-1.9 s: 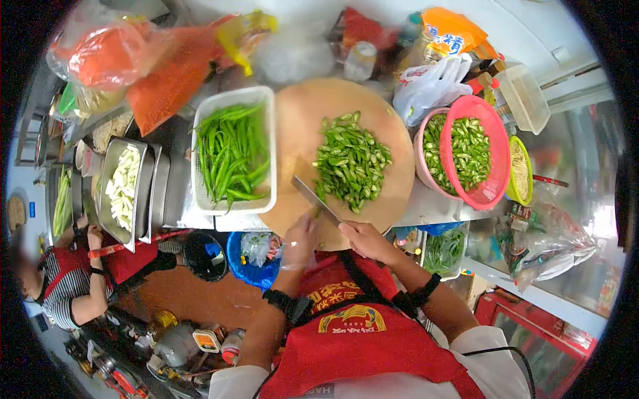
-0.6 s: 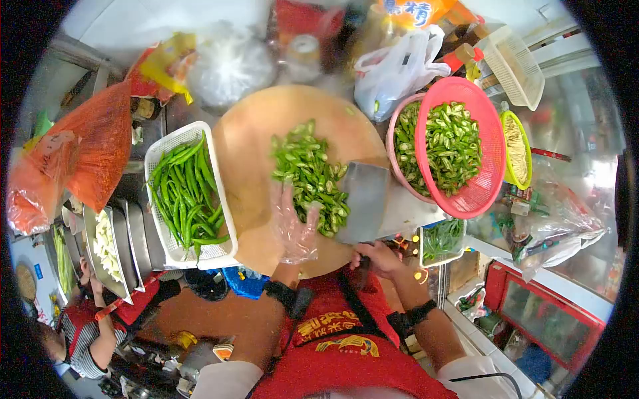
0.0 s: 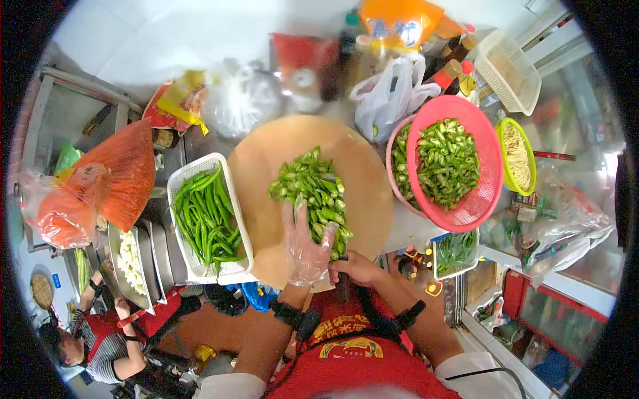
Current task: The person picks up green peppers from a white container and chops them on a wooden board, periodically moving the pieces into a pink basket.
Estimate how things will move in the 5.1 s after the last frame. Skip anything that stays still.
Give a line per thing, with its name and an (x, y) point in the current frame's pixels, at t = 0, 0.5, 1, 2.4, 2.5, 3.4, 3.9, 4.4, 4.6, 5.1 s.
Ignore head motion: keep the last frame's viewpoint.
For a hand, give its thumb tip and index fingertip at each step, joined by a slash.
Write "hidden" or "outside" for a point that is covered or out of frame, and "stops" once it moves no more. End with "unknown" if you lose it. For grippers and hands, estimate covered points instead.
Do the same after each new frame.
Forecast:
steel cleaver: (338, 237) (439, 225) (500, 160) (322, 207) (341, 205) (368, 206) (336, 214) (459, 181) (501, 171) (523, 201)
large heap of chopped green pepper: (316, 197) (440, 159) (451, 161) hidden hidden hidden hidden hidden hidden hidden
medium heap of chopped green pepper: hidden (300, 183) (300, 183) (302, 218) (305, 215) (309, 215) (313, 205) (460, 151) (499, 160) (487, 164)
left hand: (331, 227)/(302, 203) (452, 196)/(431, 145) (376, 160)/(354, 130) (292, 206)/(263, 183) (295, 203)/(272, 179) (320, 222)/(298, 201) (332, 215)/(317, 194) (462, 182)/(465, 145) (490, 166)/(484, 140) (478, 173)/(478, 164)
right hand: (331, 268)/(335, 275) (420, 249)/(423, 255) (495, 210)/(494, 217) (351, 226)/(342, 204) (362, 232)/(358, 209) (379, 244)/(381, 248) (334, 257)/(334, 256) (425, 248)/(418, 249) (481, 224)/(481, 206) (503, 256)/(501, 245)

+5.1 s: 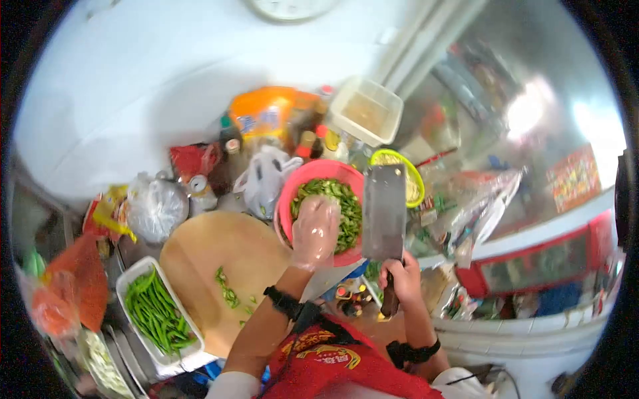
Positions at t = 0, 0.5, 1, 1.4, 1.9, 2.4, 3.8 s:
steel cleaver: (384, 217) (250, 271) (245, 300) (283, 287) (262, 303) (364, 235) (250, 285)
small bunch of green pepper slices: (229, 290) (229, 290) (230, 307) (241, 307) (250, 304) hidden hidden
left hand: (335, 217)/(333, 209) (254, 319)/(232, 302) (240, 326)/(208, 313) (245, 315)/(219, 297) (252, 300)/(236, 291) (334, 246)/(339, 223) (162, 283)/(161, 286)
right hand: (385, 264)/(380, 257) (281, 293)/(272, 279) (279, 305)/(264, 295) (308, 306)/(310, 306) (274, 330)/(276, 333) (343, 293)/(341, 299) (277, 305)/(270, 292)

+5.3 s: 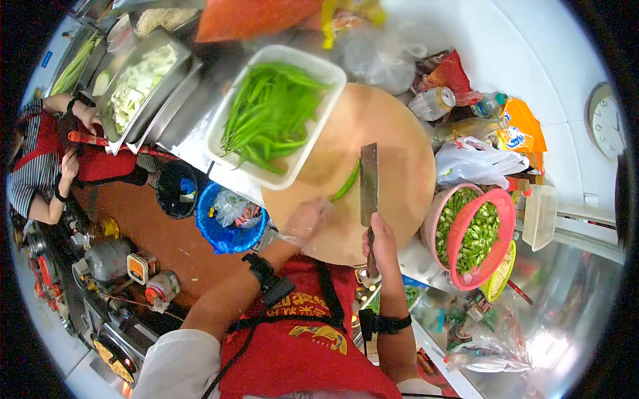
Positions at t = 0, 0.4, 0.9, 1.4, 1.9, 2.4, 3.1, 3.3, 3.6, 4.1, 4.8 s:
steel cleaver: (369, 189) (371, 177) (366, 179) (366, 181) (359, 184) (350, 186) (366, 190) (367, 189) (363, 187) stops
curved green pepper: (347, 182) (346, 188) (345, 191) (346, 190) (341, 192) (336, 195) hidden hidden hidden hidden hidden
slender green pepper: hidden hidden hidden hidden hidden hidden hidden hidden (257, 135) (341, 192) (343, 199)
left hand: (329, 207)/(325, 205) (326, 214)/(325, 206) (329, 213)/(322, 211) (334, 209)/(328, 209) (335, 209)/(328, 209) (332, 206)/(325, 207) (216, 166)/(212, 160) (246, 147)/(239, 135) (262, 156)/(252, 140) (335, 216)/(333, 222) (331, 222)/(328, 219)
right hand: (375, 213)/(367, 225) (373, 206)/(362, 220) (367, 211)/(359, 205) (367, 215)/(357, 210) (359, 219)/(352, 215) (353, 222)/(347, 218) (368, 223)/(362, 220) (369, 222)/(365, 220) (368, 224)/(366, 221) (365, 217)/(360, 215) (359, 219)/(351, 215)

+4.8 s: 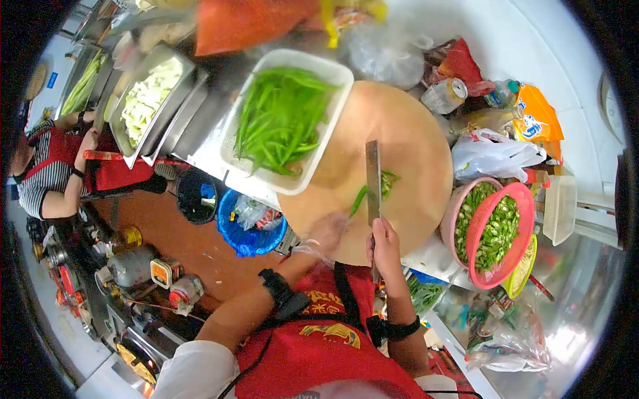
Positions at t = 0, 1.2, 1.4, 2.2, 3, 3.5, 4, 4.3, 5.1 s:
steel cleaver: (373, 186) (365, 192) (361, 193) (378, 193) (378, 192) (379, 192) (380, 193) (380, 192) (374, 185)
left hand: (347, 224)/(345, 220) (350, 208)/(344, 212) (349, 209)/(343, 212) (243, 160)/(231, 146) (272, 130)/(261, 104) (285, 122)/(279, 94) (284, 111)/(282, 96) (304, 111)/(298, 104) (336, 224)/(330, 227)
right hand: (374, 220)/(367, 216) (372, 224)/(365, 234) (370, 225)/(363, 236) (383, 222)/(376, 235) (382, 223)/(377, 222) (383, 223)/(376, 225) (384, 223)/(376, 226) (384, 223)/(376, 226) (381, 218)/(370, 222)

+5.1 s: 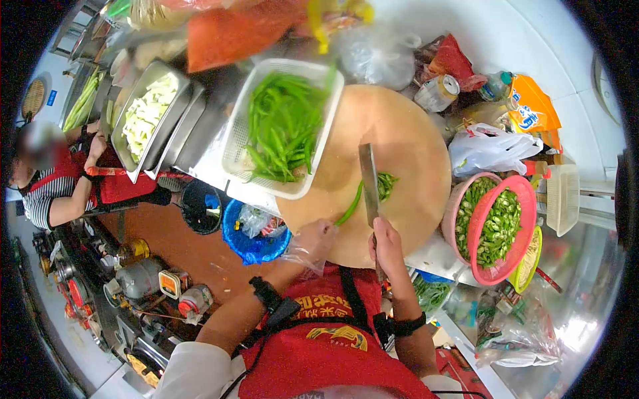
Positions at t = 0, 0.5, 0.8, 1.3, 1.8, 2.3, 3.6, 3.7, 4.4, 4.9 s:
steel cleaver: (370, 188) (366, 192) (362, 194) (360, 197) (356, 199) (353, 199) (374, 199) (374, 199) (368, 192) (362, 196)
pointed green pepper: hidden hidden hidden hidden hidden hidden hidden (259, 158) (347, 205) (343, 210)
left hand: (336, 228)/(330, 231) (339, 228)/(333, 225) (340, 224)/(334, 223) (345, 218)/(345, 211) (347, 216)/(344, 215) (343, 219)/(340, 217) (286, 161)/(279, 164) (290, 174)/(286, 179) (333, 231)/(329, 227) (330, 233)/(327, 229)
right hand: (379, 219)/(369, 224) (370, 226)/(367, 221) (369, 229)/(366, 222) (370, 230)/(362, 235) (367, 230)/(362, 241) (361, 232)/(356, 240) (379, 231)/(372, 231) (379, 231)/(373, 229) (378, 225)/(368, 231) (369, 227)/(363, 230)

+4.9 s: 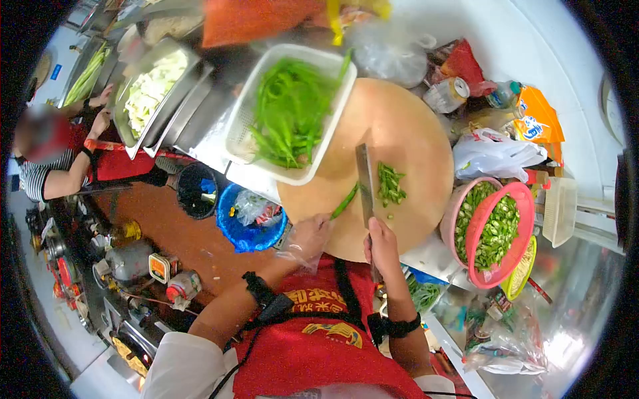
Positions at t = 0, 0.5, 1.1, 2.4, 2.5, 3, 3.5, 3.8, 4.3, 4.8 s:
steel cleaver: (365, 189) (354, 198) (375, 199) (360, 195) (360, 193) (379, 194) (376, 193) stops
pointed green pepper: (345, 201) (319, 203) (348, 197) (350, 198) (349, 197) (209, 196) hidden hidden hidden hidden
left hand: (331, 223)/(327, 219) (308, 220)/(306, 218) (340, 217)/(336, 217) (343, 207)/(341, 204) (343, 208)/(340, 205) (250, 198)/(241, 199) (296, 138)/(281, 110) (292, 135)/(281, 106) (267, 114)/(256, 95) (285, 111)/(276, 108)
right hand: (371, 220)/(364, 222) (362, 235)/(357, 229) (378, 227)/(371, 239) (367, 229)/(358, 233) (366, 229)/(358, 234) (387, 225)/(379, 239) (382, 222)/(374, 235) (379, 224)/(371, 229) (379, 222)/(372, 226) (378, 224)/(373, 223)

